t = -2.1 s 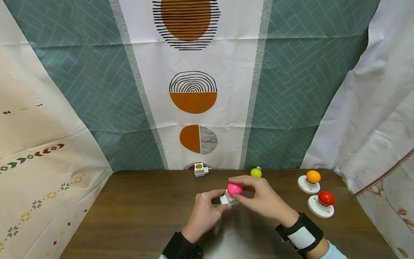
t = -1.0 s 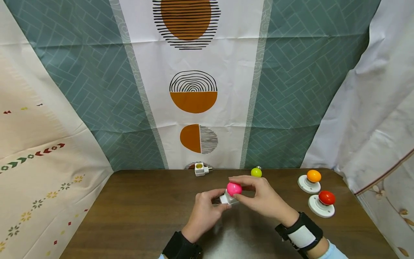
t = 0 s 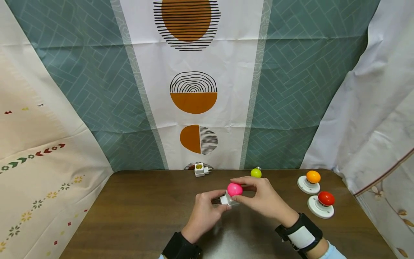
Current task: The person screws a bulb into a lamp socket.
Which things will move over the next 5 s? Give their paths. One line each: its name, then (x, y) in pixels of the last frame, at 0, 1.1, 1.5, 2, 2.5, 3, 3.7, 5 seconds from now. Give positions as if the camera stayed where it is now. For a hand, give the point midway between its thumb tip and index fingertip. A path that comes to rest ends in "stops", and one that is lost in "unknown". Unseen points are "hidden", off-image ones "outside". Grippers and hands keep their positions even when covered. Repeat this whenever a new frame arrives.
pink light bulb: (235, 189) (235, 188) (235, 187) (234, 188) (234, 191) (236, 195) (272, 172) (292, 177)
white plug-in lamp socket: (229, 200) (230, 200) (230, 199) (229, 199) (230, 200) (230, 203) (265, 178) (284, 182)
left hand: (228, 200) (229, 199) (228, 199) (227, 199) (228, 200) (228, 203) (211, 191) (210, 196)
right hand: (230, 191) (231, 190) (230, 189) (232, 191) (231, 197) (231, 201) (269, 177) (289, 181)

